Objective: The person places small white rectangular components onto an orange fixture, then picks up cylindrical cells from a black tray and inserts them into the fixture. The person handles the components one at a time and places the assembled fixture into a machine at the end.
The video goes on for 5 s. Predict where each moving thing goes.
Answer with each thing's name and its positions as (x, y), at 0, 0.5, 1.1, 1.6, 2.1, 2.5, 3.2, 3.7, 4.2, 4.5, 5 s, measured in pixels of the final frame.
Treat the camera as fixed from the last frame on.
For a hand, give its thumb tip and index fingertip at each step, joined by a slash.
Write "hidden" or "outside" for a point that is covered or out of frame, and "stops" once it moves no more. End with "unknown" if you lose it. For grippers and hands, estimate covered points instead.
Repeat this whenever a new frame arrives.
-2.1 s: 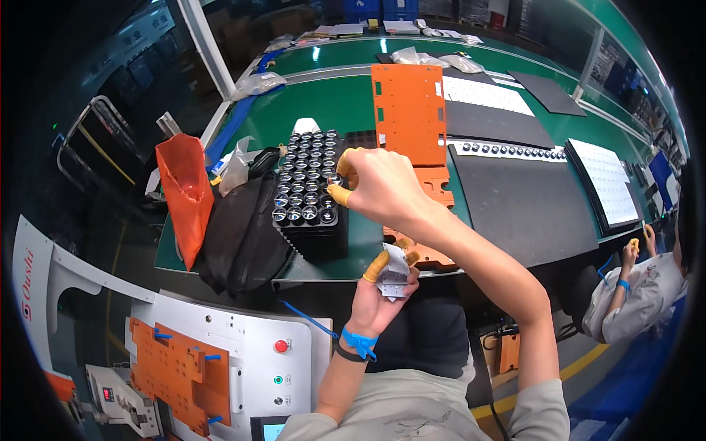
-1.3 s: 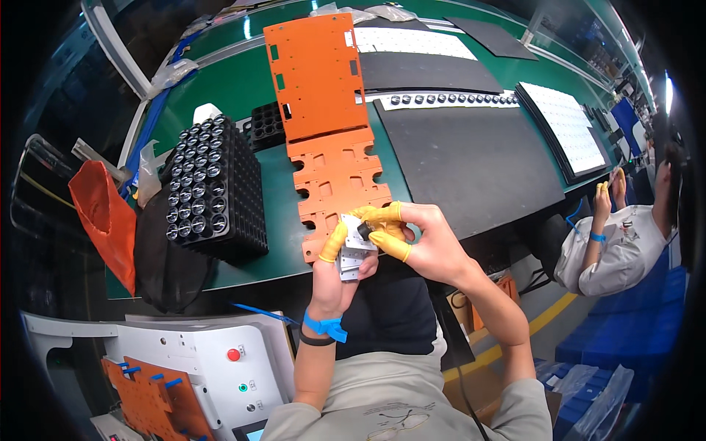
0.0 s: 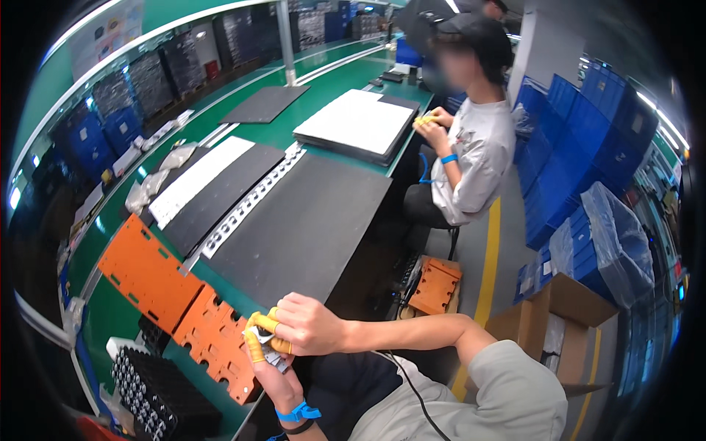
stack of white square plates: (276, 357) (281, 352) (280, 349) (238, 352) (235, 358) (233, 363) (223, 364) (195, 362) (204, 377) (205, 374) (202, 365)
white square plate: (259, 334) (269, 332) (271, 328) (274, 308) (273, 315) (261, 258) (363, 383) (350, 388) (331, 383) (319, 395) hidden
black cylindrical cell with shiny top: (264, 330) (268, 325) (274, 319) hidden hidden hidden hidden hidden hidden hidden hidden
left hand: (243, 338)/(259, 325) (253, 327)/(271, 323) (261, 332)/(267, 318) (237, 339)/(238, 334) (230, 353)/(232, 345) (216, 350)/(226, 344) (204, 351)/(207, 339) (175, 355)/(180, 337) (192, 367)/(204, 374) (194, 367)/(203, 370) (195, 365)/(197, 349)
right hand: (275, 342)/(266, 323) (281, 334)/(271, 317) (284, 325)/(272, 312) (281, 305)/(281, 299) (278, 312)/(279, 309) (261, 264)/(264, 277) (356, 380)/(364, 375) (344, 383)/(343, 391) (327, 376)/(323, 390) (317, 388)/(314, 402) (312, 398)/(325, 403)

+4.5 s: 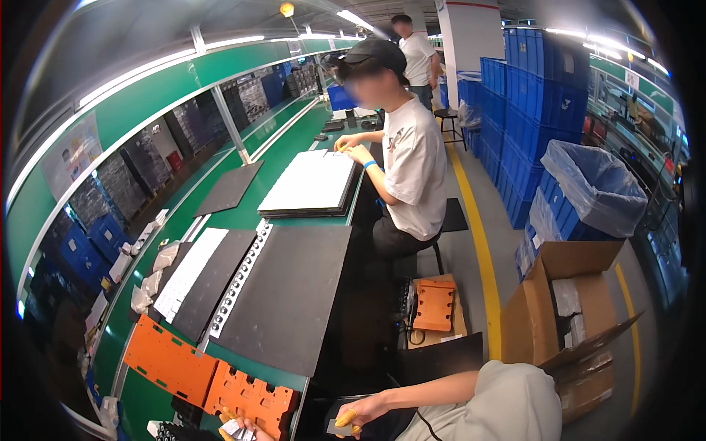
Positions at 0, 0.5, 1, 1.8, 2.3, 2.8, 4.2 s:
stack of white square plates: (238, 432) (234, 425) (241, 426) (250, 433) (256, 437) (259, 437) (251, 432)
white square plate: (340, 427) hidden hidden hidden (289, 385) (239, 360) (224, 379)
left hand: (228, 428)/(236, 429) (227, 426)/(226, 413) (232, 422)/(227, 413) (237, 424)/(228, 413) (236, 428)/(231, 415) (237, 429)/(233, 416) (243, 420)/(235, 410)
right hand: (339, 422)/(341, 435) (336, 432)/(349, 434) (337, 438)/(350, 439) (334, 437)/outside (292, 381)/(293, 390) (240, 357)/(257, 357) (256, 408)/(242, 408)

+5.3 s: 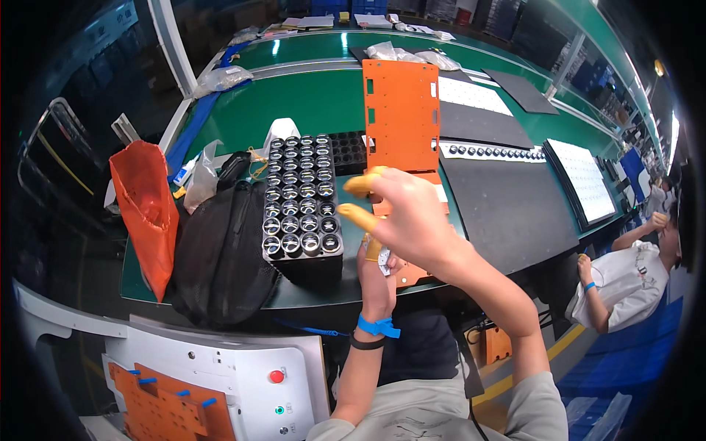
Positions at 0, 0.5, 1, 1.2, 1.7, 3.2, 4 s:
stack of white square plates: (385, 261) (379, 261) (373, 264) (379, 272) (398, 283) (386, 265) (389, 268)
white square plate: hidden hidden (379, 243) (387, 246) (420, 267) (448, 217) (430, 222)
black cylindrical cell with shiny top: (327, 207) (346, 206) (366, 205) (419, 223) (439, 264) hidden hidden
left hand: (371, 238)/(382, 234) (370, 237)/(382, 233) (360, 238)/(373, 231) (368, 246)/(383, 229) (421, 277)/(407, 240) (379, 244)/(387, 227) (385, 251)/(393, 233)
right hand: (346, 214)/(354, 192) (319, 195)/(338, 182) (369, 213)/(376, 196) (423, 230)/(420, 217) (446, 270)/(437, 253) (458, 216)/(461, 222) (444, 222)/(445, 233)

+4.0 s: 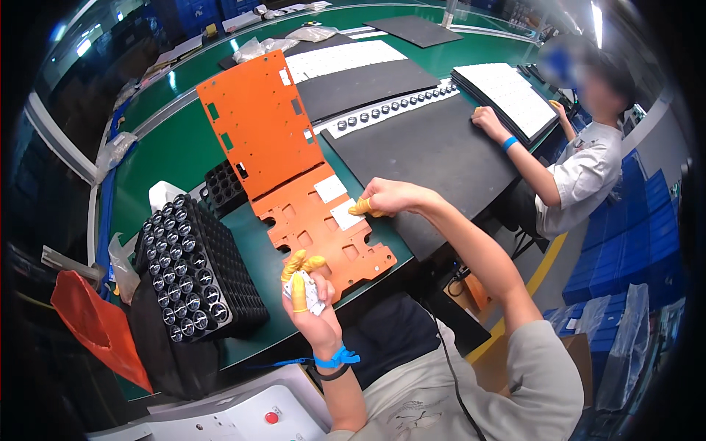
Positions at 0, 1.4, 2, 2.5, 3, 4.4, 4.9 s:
stack of white square plates: (308, 293) (305, 322) (322, 349) (335, 353) (334, 335) (354, 319) (361, 314)
white square plate: hidden (296, 302) (332, 322) (346, 323) (344, 307) (365, 292) (375, 288)
black cylindrical cell with shiny top: hidden hidden (362, 308) (358, 318) (355, 305) (375, 288) (384, 287)
left hand: (295, 279)/(298, 255) (286, 314)/(284, 285) (357, 346)/(298, 308) (387, 334)/(330, 319) (374, 319)/(325, 298) (396, 306)/(349, 283) (400, 305)/(360, 279)
right hand: (360, 209)/(367, 219) (197, 235)/(199, 221) (377, 312)/(362, 296) (377, 322)/(354, 305) (375, 313)/(354, 293) (387, 296)/(373, 277) (393, 292)/(381, 274)

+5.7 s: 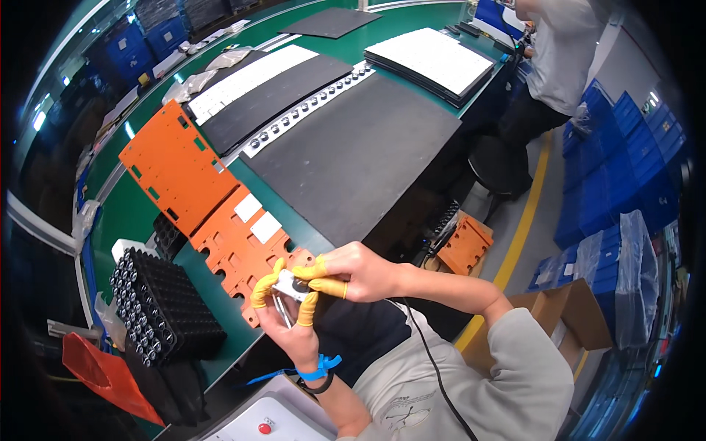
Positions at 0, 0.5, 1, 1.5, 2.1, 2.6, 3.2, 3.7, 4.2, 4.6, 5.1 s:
stack of white square plates: (282, 311) (289, 297) (240, 278) (181, 249) (256, 304) (261, 308) (240, 308) (255, 330) (249, 346) (247, 352) (224, 351)
white square plate: (289, 286) (293, 276) (336, 245) (334, 218) (298, 243) (297, 249) (296, 247) (284, 251) stops
white square plate: hidden hidden hidden hidden hidden hidden hidden (247, 315) (240, 336) (234, 337) (226, 332)
black cylindrical cell with shiny top: (300, 284) (299, 272) (345, 240) hidden hidden hidden hidden hidden hidden hidden hidden
black cylindrical cell with shiny top: hidden hidden hidden hidden hidden hidden hidden hidden hidden (143, 266) (220, 324)
left hand: (313, 293)/(270, 276) (309, 277)/(278, 269) (220, 213)/(215, 189) (183, 226)/(188, 197) (264, 281)/(253, 267) (270, 286)/(256, 273) (264, 300)/(231, 279) (226, 316)/(245, 294) (228, 338)/(231, 311) (215, 343)/(227, 312) (221, 348)/(213, 312)
right hand: (317, 289)/(301, 274) (314, 275)/(310, 265) (346, 249)/(346, 232) (336, 223)/(335, 215) (300, 238)/(322, 243) (298, 247)/(327, 245) (298, 244)/(322, 245) (275, 236)/(288, 224) (148, 275)/(152, 255) (143, 272)/(150, 253) (235, 326)/(212, 313)

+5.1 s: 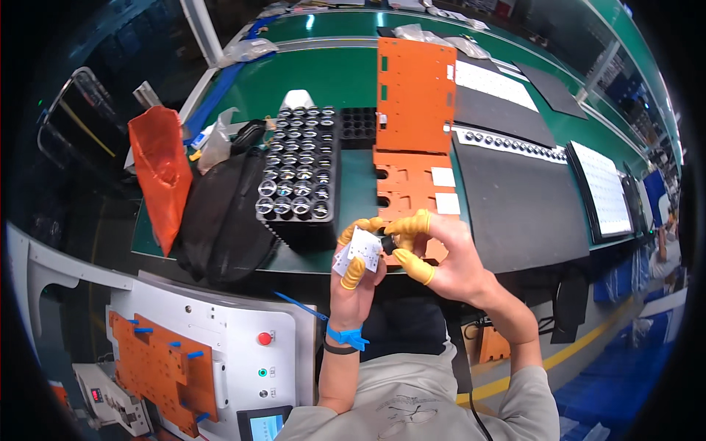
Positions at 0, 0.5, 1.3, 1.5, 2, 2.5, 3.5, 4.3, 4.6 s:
stack of white square plates: (344, 261) (367, 281) (376, 279) (378, 283) (405, 300) (393, 280) hidden hidden hidden
white square plate: (365, 249) (387, 268) (395, 270) (397, 271) (423, 288) (425, 272) (376, 172) (386, 170) (390, 166)
black cylindrical cell with shiny top: (387, 243) (400, 267) (404, 274) (406, 276) (415, 277) (427, 265) hidden hidden hidden
left hand: (356, 259)/(360, 223) (406, 287)/(377, 236) (410, 290)/(390, 245) (411, 290)/(393, 245) (392, 269)/(424, 266) (430, 276)/(423, 250) (372, 177)/(360, 176) (376, 176)/(367, 174) (373, 175)/(367, 172)
right hand: (399, 255)/(392, 229) (411, 275)/(401, 250) (415, 287)/(405, 263) (416, 290)/(406, 267) (421, 288)/(419, 264) (431, 273)/(433, 249) (402, 278)/(412, 243) (405, 266)/(409, 239) (301, 101)/(316, 82)

